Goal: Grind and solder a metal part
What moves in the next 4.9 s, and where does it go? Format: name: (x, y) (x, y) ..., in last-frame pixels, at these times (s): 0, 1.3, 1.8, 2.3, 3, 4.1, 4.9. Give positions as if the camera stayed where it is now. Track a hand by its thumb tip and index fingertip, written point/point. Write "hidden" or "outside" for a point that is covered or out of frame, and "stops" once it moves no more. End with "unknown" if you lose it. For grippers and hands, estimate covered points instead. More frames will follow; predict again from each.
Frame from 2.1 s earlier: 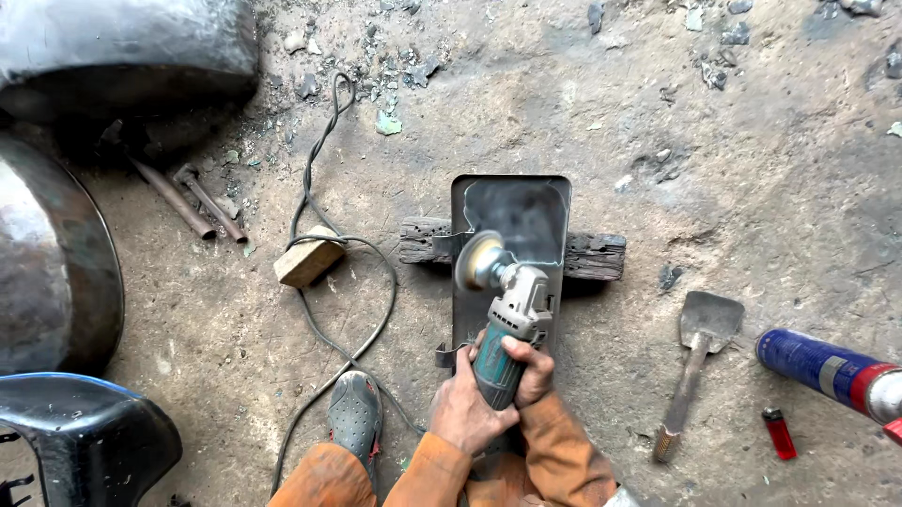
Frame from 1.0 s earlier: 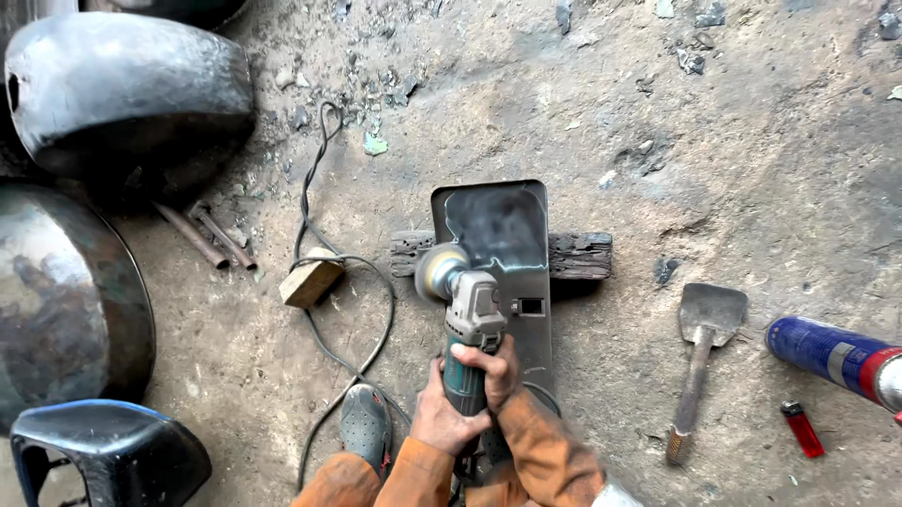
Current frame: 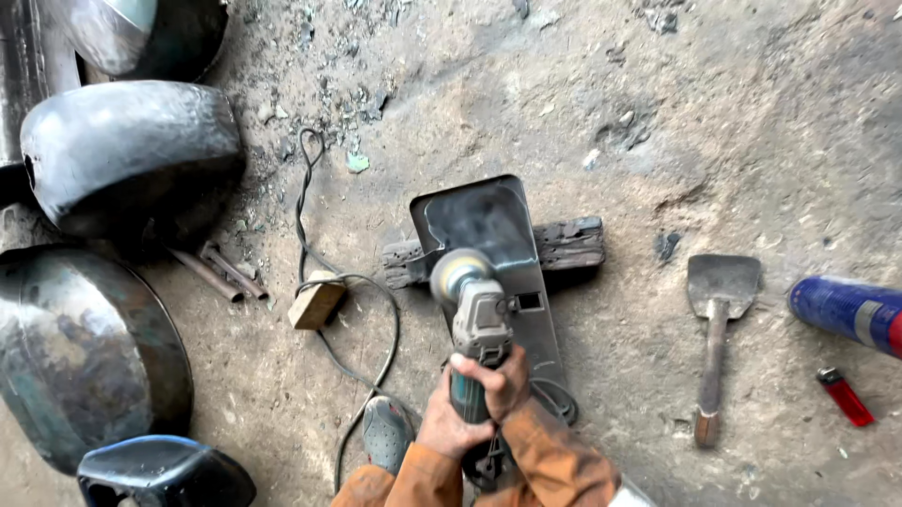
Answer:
teal and grey angle grinder: (476, 338) (476, 340) (490, 338) (476, 353) (457, 357) (463, 361) (474, 354)
left hand: (500, 420)/(475, 363) (497, 416)/(485, 360) (531, 414)/(517, 373) (496, 411)/(495, 359) (475, 409)/(477, 360) (489, 418)/(484, 371) (514, 428)/(496, 373)
right hand: (457, 358)/(466, 343) (450, 350)/(459, 352) (461, 345)/(482, 343) (464, 365)/(481, 346) (445, 366)/(461, 351) (455, 374)/(473, 369) (448, 379)/(476, 351)

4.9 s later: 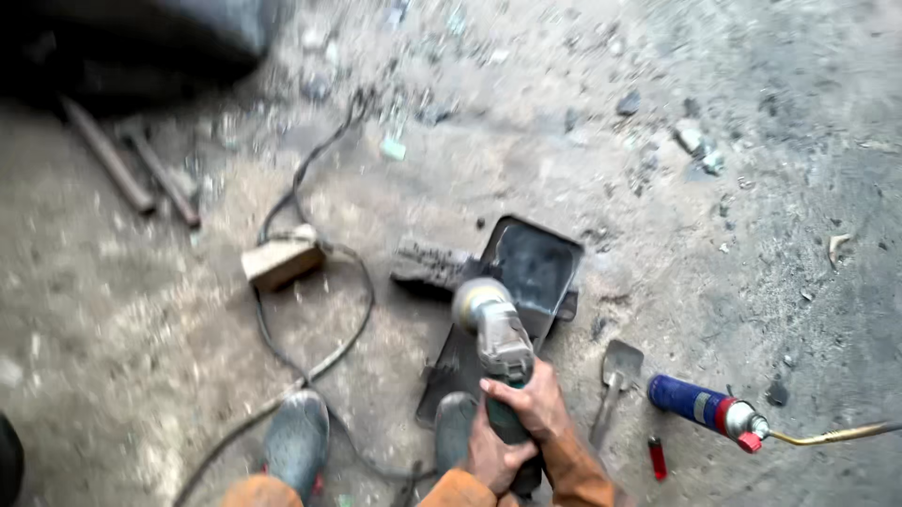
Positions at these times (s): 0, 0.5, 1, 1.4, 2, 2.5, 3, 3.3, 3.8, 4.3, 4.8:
teal and grey angle grinder: (505, 365) (544, 346) (593, 325) (594, 322) (571, 334) (524, 349) (545, 364) (599, 404) (630, 433) (600, 450) (554, 418)
dark rectangular metal panel with hinges: (502, 324) (502, 324) (502, 324) (502, 324) (502, 324) (502, 324) (502, 324) (489, 319) (412, 326) (413, 335) (407, 332)
left hand: (538, 437)/(512, 388) (555, 418)/(524, 343) (605, 386)/(575, 334) (602, 383)/(580, 340) (596, 402)/(558, 344) (540, 418)/(515, 365) (458, 378)/(422, 359) (435, 359)/(412, 352) (343, 283)/(358, 269) (366, 300)/(355, 278) (399, 343)/(385, 327)
right hand: (485, 381)/(498, 363) (533, 340)/(532, 344) (592, 304)/(578, 313) (592, 300)/(575, 312) (564, 318)/(550, 326) (517, 341)/(518, 342) (531, 355)/(531, 348) (581, 397)/(588, 387) (613, 427)/(618, 417) (584, 454)/(597, 424) (538, 425)/(541, 412)

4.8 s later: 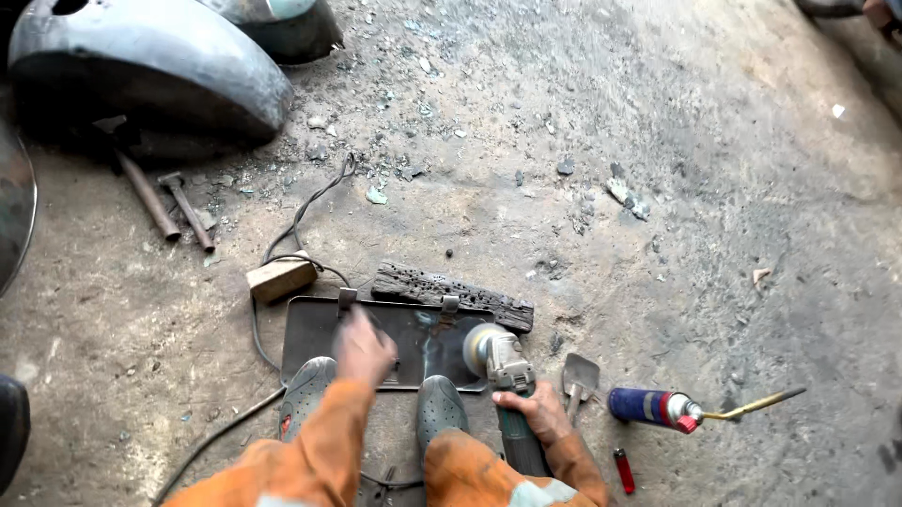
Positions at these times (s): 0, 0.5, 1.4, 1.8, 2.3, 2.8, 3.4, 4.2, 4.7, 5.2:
teal and grey angle grinder: (510, 393) (495, 378) (485, 368) (486, 369) (484, 372) (483, 372) (491, 389) (490, 368) (486, 369) (495, 371)
left hand: (378, 334)/(366, 321) (530, 428)/(499, 387) (515, 409)/(494, 365) (516, 410)/(496, 366) (515, 415)/(503, 375) (513, 415)/(501, 375) (522, 437)/(492, 404) (519, 406)/(500, 369) (513, 402)/(494, 370) (522, 408)/(500, 372)
right hand: (496, 396)/(500, 392) (481, 383)/(491, 385) (468, 368)/(482, 370) (469, 368)/(480, 367) (465, 374)/(481, 375) (463, 375)/(477, 373) (477, 385)/(481, 386) (476, 360)/(480, 357) (469, 359)/(475, 360) (480, 360)/(486, 362)

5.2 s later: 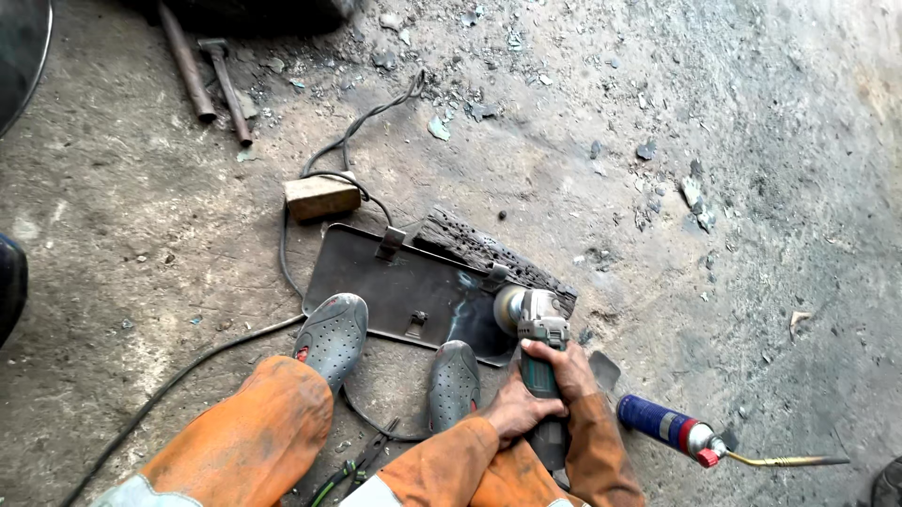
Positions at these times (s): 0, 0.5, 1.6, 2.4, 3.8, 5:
teal and grey angle grinder: (540, 358) (537, 370) (538, 364) (539, 359) (557, 363) (543, 366)
left hand: (567, 408)/(542, 359) (559, 425)/(529, 380) (554, 419)/(527, 373) (562, 407)/(535, 361) (573, 419)/(546, 371) (560, 420)/(536, 369)
right hand: (526, 343)/(530, 345) (532, 359)/(528, 356) (531, 358)/(526, 354) (531, 340)/(528, 347) (555, 359)/(532, 359) (539, 365)/(520, 360)

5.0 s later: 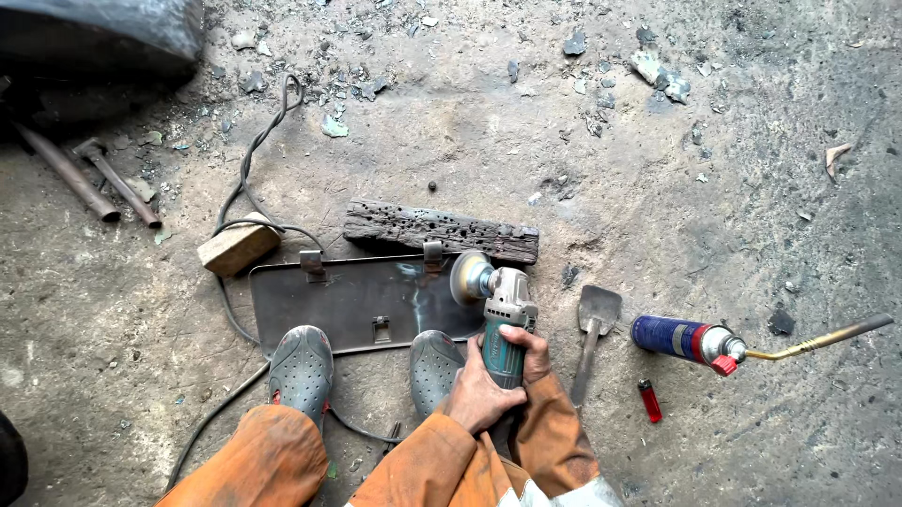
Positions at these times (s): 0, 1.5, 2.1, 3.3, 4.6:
teal and grey angle grinder: (503, 332) (493, 341) (496, 328) (477, 329) (499, 314)
left hand: (521, 388)/(493, 339) (525, 388)/(497, 343) (529, 363)/(509, 336) (501, 369)/(491, 338) (517, 366)/(482, 328)
right hand: (505, 330)/(487, 330) (481, 327)/(487, 329) (475, 312)/(492, 317) (458, 314)/(480, 313) (500, 294)/(506, 298)

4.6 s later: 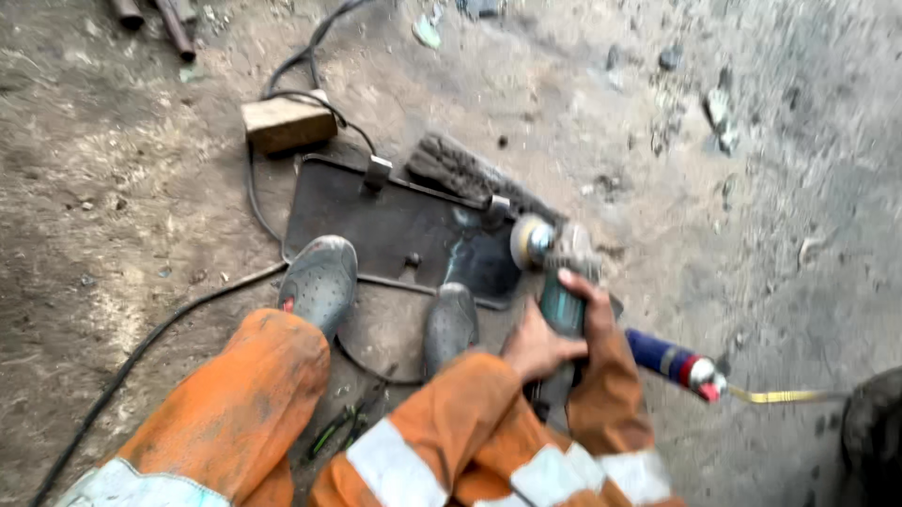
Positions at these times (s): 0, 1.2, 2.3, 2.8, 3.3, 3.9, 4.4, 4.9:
teal and grey angle grinder: (564, 293) (560, 308) (582, 323) (616, 371) (628, 370) (560, 285) (584, 238) (592, 231)
dark rectangular metal panel with hinges: (409, 232) (409, 232) (409, 232) (422, 248) (465, 233) (505, 243) stops
left hand: (592, 349)/(542, 300) (581, 364)/(553, 313) (606, 371)/(572, 327) (441, 214)/(431, 201) (430, 218)/(424, 212) (570, 322)/(541, 294) (608, 285)/(567, 242) (617, 279)/(578, 233)
right hand: (563, 274)/(562, 279) (551, 313)/(542, 297) (574, 309)/(569, 306) (607, 350)/(610, 353) (627, 354)/(622, 359) (556, 268)/(547, 275) (575, 235)/(565, 226) (586, 225)/(571, 216)

